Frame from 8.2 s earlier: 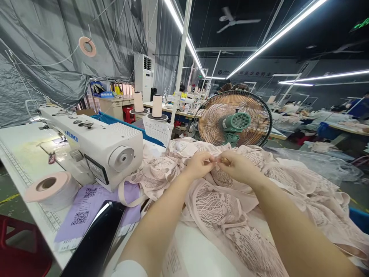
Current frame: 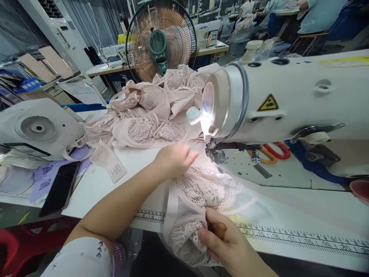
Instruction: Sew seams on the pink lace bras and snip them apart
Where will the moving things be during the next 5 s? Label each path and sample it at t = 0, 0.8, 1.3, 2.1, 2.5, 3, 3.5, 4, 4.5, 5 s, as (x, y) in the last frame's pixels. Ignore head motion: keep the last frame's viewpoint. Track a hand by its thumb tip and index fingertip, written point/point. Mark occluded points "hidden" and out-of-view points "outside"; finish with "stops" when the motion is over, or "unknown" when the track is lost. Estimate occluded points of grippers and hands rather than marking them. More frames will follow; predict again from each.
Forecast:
pink lace bra: (196, 206) (187, 198) (187, 196) (184, 200) (188, 199) (189, 203) (199, 220) (208, 243) (209, 240) (201, 215)
small wooden-handled tool: (219, 229) hidden hidden hidden hidden hidden outside outside outside outside
left hand: (198, 159)/(186, 166) (181, 163)/(186, 163) (200, 165)/(194, 163) (194, 164)/(193, 161) (200, 163)/(197, 161) (190, 163)/(188, 164) outside/(171, 245) outside outside (192, 269)/(197, 247)
right hand: (198, 227)/(199, 234) (213, 168)/(211, 171) (211, 169)/(212, 173) (211, 168)/(211, 172) (209, 167)/(210, 171) (211, 169)/(210, 169) outside outside outside outside

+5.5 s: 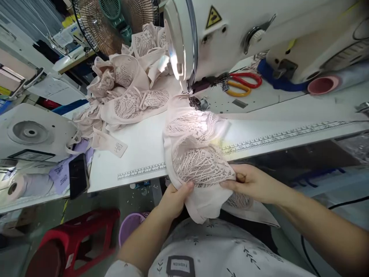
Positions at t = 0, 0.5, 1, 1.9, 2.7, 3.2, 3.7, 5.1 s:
pink lace bra: (196, 150) (196, 151) (197, 151) (196, 148) (196, 152) (197, 149) (195, 151) (180, 156)
small wooden-handled tool: (239, 179) (235, 197) (232, 204) (237, 183) (230, 200) (229, 203) (236, 184) hidden
left hand: (192, 181)/(196, 169) (192, 190)/(209, 187) (207, 193)/(218, 190) (197, 180)/(194, 168) (192, 190)/(205, 179) (203, 188)/(215, 178) (193, 182)/(195, 172) (195, 137)/(194, 122)
right hand: (218, 186)/(221, 185) (213, 199)/(228, 203) (215, 197)/(222, 207) (223, 183)/(231, 186) (219, 201)/(235, 201) (217, 199)/(218, 207) (218, 192)/(232, 193) (226, 152)/(217, 139)

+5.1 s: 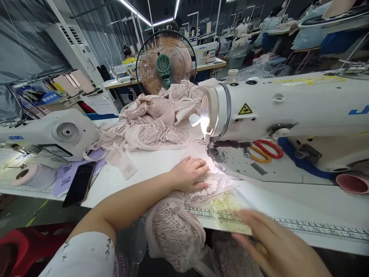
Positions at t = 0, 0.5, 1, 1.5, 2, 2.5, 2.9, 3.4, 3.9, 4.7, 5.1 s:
pink lace bra: (187, 202) (191, 202) (191, 199) (192, 195) (190, 192) (188, 194) (186, 191) (185, 181) (184, 174) (185, 176) (188, 171)
left hand: (208, 188)/(209, 170) (213, 186)/(213, 168) (212, 182)/(211, 164) (212, 175)/(210, 159) (210, 170)/(208, 159) (213, 183)/(215, 174) (209, 174)/(210, 176) (204, 168)/(211, 171) (201, 161)/(209, 164) (200, 165)/(201, 165) (200, 157)/(195, 157)
right hand: (242, 221)/(233, 201) (247, 205)/(233, 200) (243, 203)/(230, 200) (240, 196)/(227, 193) (237, 189)/(227, 190) (225, 183)/(224, 188) (226, 182)/(227, 186) unknown

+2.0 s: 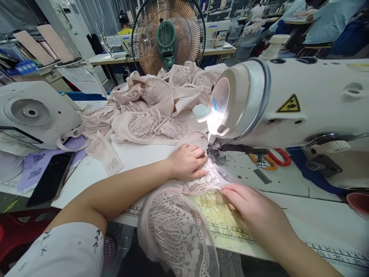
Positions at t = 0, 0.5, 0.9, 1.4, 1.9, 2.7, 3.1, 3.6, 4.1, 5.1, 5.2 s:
pink lace bra: (182, 196) (179, 200) (178, 195) (177, 183) (176, 174) (178, 177) (183, 174) (191, 183) (195, 181) (192, 171) (194, 171)
small wooden-handled tool: hidden hidden hidden hidden hidden hidden (236, 223) (220, 208) (226, 201) (223, 192) (230, 199)
left hand: (208, 175)/(206, 159) (211, 191)/(213, 179) (207, 180)/(206, 180) (200, 170)/(207, 173) (198, 161)/(206, 166) (198, 168)/(197, 167) (199, 159)/(193, 159) (190, 175)/(201, 166) (188, 176)/(203, 159) (195, 159)/(196, 155) (196, 161)/(195, 160)
right hand: (237, 200)/(225, 198) (223, 191)/(221, 195) (224, 190)/(225, 194) unknown

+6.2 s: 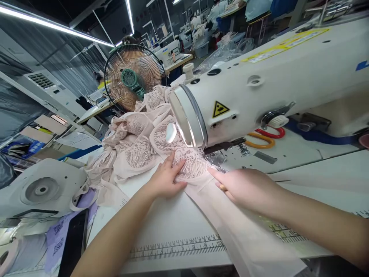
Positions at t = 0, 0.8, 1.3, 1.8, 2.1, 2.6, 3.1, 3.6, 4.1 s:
pink lace bra: (190, 165) (188, 160) (189, 159) (187, 158) (185, 154) (182, 153) (183, 151) (182, 148) (182, 147)
small wooden-handled tool: (223, 187) (223, 190) (232, 193) (244, 195) (244, 194) (261, 206) (261, 206) (261, 207) (250, 196)
left hand: (186, 184)/(184, 161) (182, 172)/(178, 150) (202, 185)/(199, 171) (229, 202)/(208, 171) (224, 191)/(205, 166) (217, 190)/(205, 165) (230, 232)/(231, 204) (207, 194)/(217, 187) (200, 185)/(212, 178)
right hand: (228, 190)/(209, 171) (221, 186)/(217, 184) (227, 190)/(215, 179) (233, 191)/(223, 181) (232, 191)/(222, 179) (246, 202)/(236, 197) (271, 220)/(249, 217) (256, 201)/(229, 194) (252, 194)/(234, 191)

